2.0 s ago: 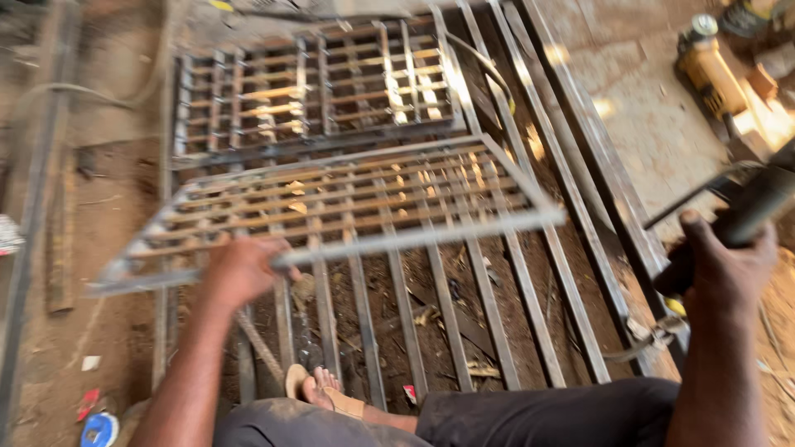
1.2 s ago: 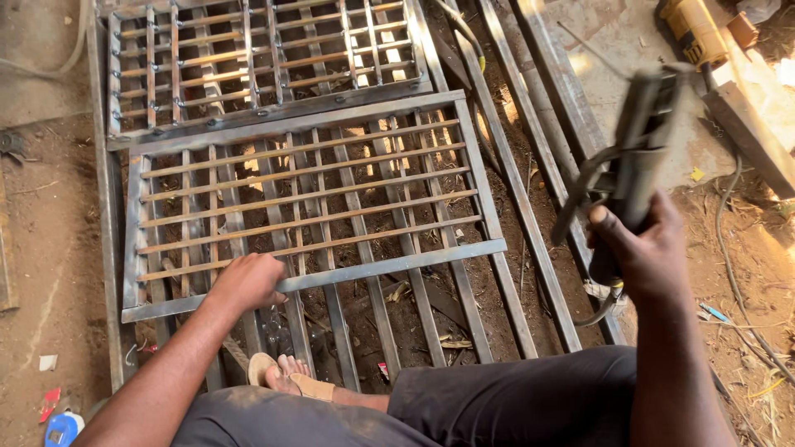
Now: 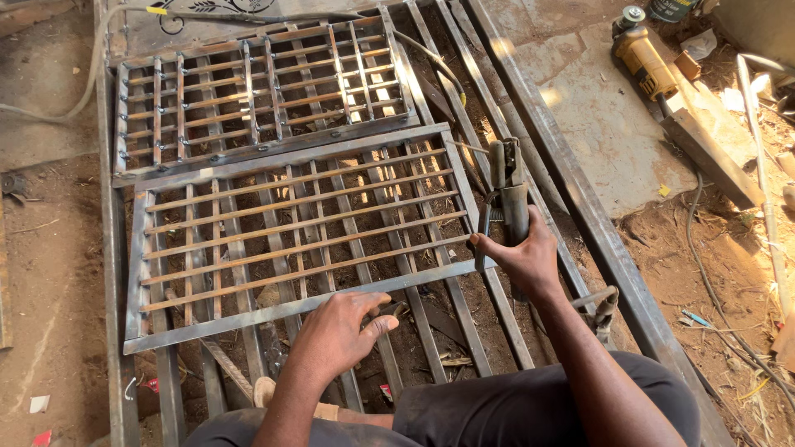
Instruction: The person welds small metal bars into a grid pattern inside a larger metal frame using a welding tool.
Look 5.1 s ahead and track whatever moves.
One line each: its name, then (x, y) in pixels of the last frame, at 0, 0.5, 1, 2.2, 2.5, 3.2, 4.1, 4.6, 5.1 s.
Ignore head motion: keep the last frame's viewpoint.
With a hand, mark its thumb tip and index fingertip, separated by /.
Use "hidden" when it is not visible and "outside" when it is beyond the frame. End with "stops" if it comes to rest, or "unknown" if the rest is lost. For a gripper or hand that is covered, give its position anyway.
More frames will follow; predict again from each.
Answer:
black welding electrode holder: (512, 209) (505, 191) (503, 185) (499, 182) (500, 181) stops
right hand: (474, 241)/(506, 217) (475, 227)/(504, 205) (470, 222)/(503, 196) (469, 219)/(500, 193) stops

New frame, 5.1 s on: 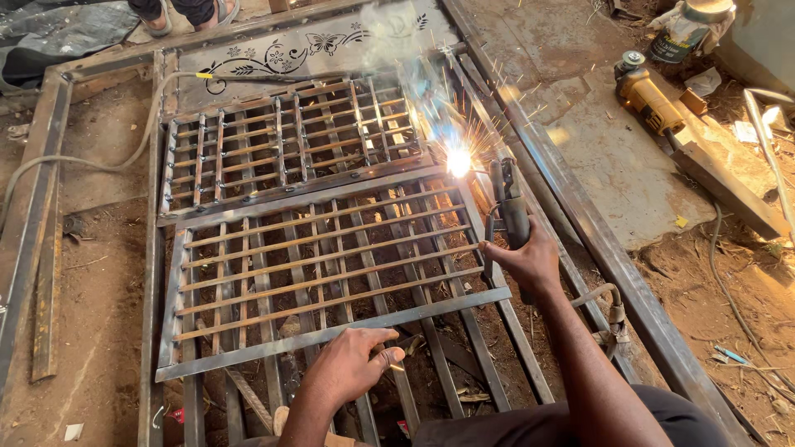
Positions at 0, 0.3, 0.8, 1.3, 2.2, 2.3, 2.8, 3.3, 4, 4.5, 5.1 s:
black welding electrode holder: (514, 212) (517, 213) (510, 248) (483, 259) (484, 260) (483, 259) (485, 261) (473, 283) (477, 278) (481, 277) (501, 265)
left hand: (402, 353)/(393, 339) (402, 355)/(393, 337) (437, 346)/(415, 311) (467, 362)/(436, 319) (470, 364)/(444, 327) (471, 364)/(443, 327) (470, 364)/(444, 327) (497, 374)/(461, 312) (493, 371)/(456, 304) (494, 371)/(455, 300) (498, 371)/(459, 296)
right hand: (482, 248)/(513, 225) (483, 247)/(513, 226) (489, 287)/(517, 259) (469, 298)/(495, 269) (473, 299)/(495, 270) (472, 299)/(498, 272) (472, 299)/(500, 271) (466, 318)/(496, 293) (464, 314)/(498, 288) (464, 310)/(498, 287) (477, 304)/(507, 291)

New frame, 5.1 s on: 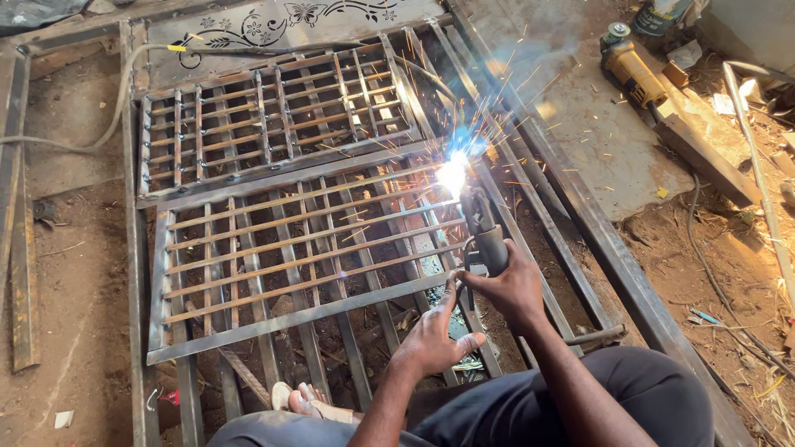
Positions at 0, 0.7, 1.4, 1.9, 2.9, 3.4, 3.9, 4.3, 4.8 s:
black welding electrode holder: (486, 236) (516, 257) (506, 256) (506, 258) (502, 256) (499, 258) (502, 260) (504, 276) (469, 285)
left hand: (483, 338)/(445, 268) (504, 357)/(474, 282) (501, 359)/(469, 295) (501, 357)/(469, 292) (499, 356)/(474, 301) (498, 357)/(465, 298) (498, 364)/(472, 300) (511, 384)/(483, 334) (497, 364)/(473, 343)
right hand: (463, 275)/(491, 262) (481, 285)/(505, 262) (475, 288)/(503, 269) (473, 288)/(504, 271) (474, 290)/(499, 270) (469, 291)/(498, 275) (476, 294)/(497, 269) (480, 314)/(510, 285) (470, 311)/(487, 286)

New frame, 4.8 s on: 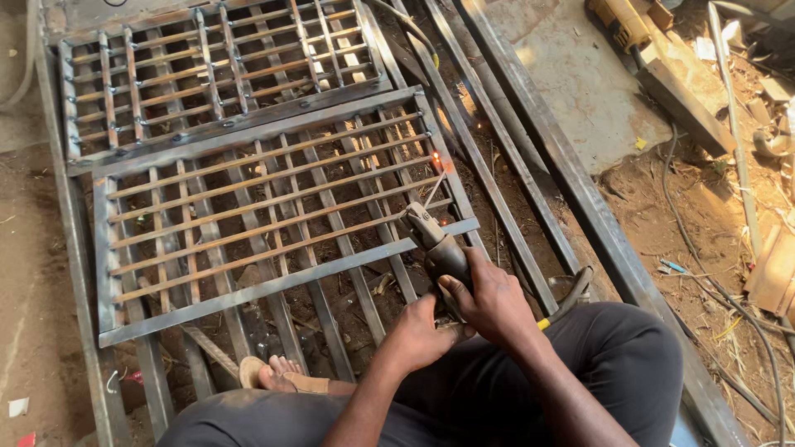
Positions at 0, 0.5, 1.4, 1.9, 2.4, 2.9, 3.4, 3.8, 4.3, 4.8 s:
black welding electrode holder: (443, 252) (440, 251) (443, 247) (444, 249) (430, 264) (430, 264) (433, 268) stops
left hand: (473, 332)/(449, 311) (472, 330)/(445, 308) (471, 328)/(449, 308) (470, 327)/(449, 300) (450, 341)/(419, 330) (449, 342)/(416, 332) (450, 342)/(413, 335) (449, 341)/(413, 336) (451, 339)/(417, 329) (452, 339)/(419, 321)
right hand: (444, 280)/(462, 253) (445, 277)/(464, 261) (445, 273)/(463, 258) (447, 273)/(466, 260) (435, 295)/(452, 273) (434, 295)/(451, 274) (437, 296)/(455, 280) (440, 298)/(455, 276) (440, 297)/(469, 276) (444, 297)/(457, 280)

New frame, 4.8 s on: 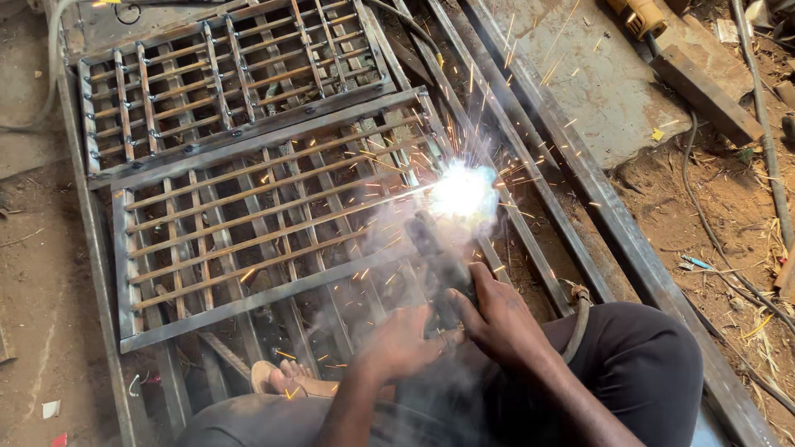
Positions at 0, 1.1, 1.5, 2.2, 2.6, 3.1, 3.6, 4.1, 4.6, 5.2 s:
black welding electrode holder: (445, 264) (430, 285) (435, 283) (452, 281) (453, 275) (517, 245) (433, 277) (433, 278) stops
left hand: (462, 337)/(429, 319) (396, 290)/(397, 270) (399, 287)/(397, 272) (413, 289)/(413, 274) (415, 285)/(414, 263) (403, 282)/(402, 259) (397, 289)/(396, 269) (396, 293)/(399, 273) (395, 296)/(394, 280) (402, 289)/(400, 270)
right hand: (452, 294)/(466, 277) (418, 308)/(429, 287) (419, 300)/(427, 296) (447, 294)/(440, 277) (441, 285)/(439, 272) (508, 258)/(502, 252) (418, 293)/(429, 281) (418, 294)/(429, 281) (426, 300)/(431, 281) (425, 294)/(432, 291)

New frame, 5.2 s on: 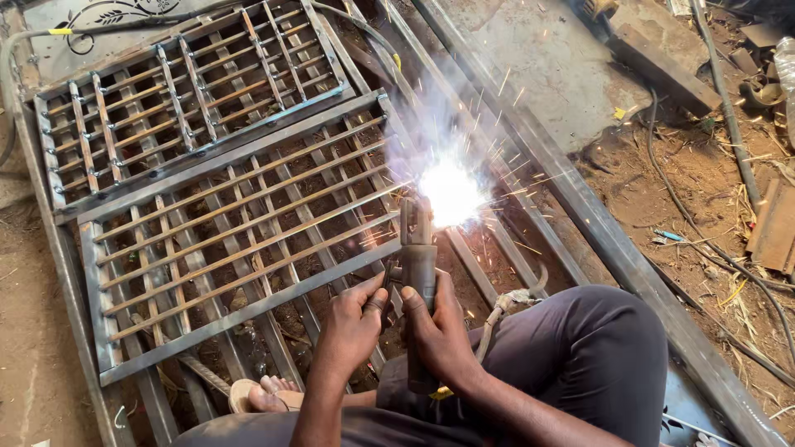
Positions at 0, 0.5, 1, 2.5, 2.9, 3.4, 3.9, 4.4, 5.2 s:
black welding electrode holder: (419, 273) (417, 271) (415, 271) (410, 275) (431, 239) (442, 232) (413, 240) (237, 250) (202, 348)
left hand: (384, 289)/(381, 270) (384, 287)/(381, 268) (382, 289)/(379, 272) (380, 290)/(376, 272) (403, 293)/(386, 265) (447, 315)/(412, 264) (437, 310)/(372, 275) (280, 319)/(212, 316) (287, 314)/(290, 296)
right hand: (406, 291)/(414, 287) (404, 288)/(406, 285) (404, 289)/(410, 281) (401, 291)/(406, 278) (433, 261)/(434, 222) (435, 281)/(434, 211) (414, 282)/(410, 240) (244, 304)/(250, 252) (231, 401)/(208, 335)

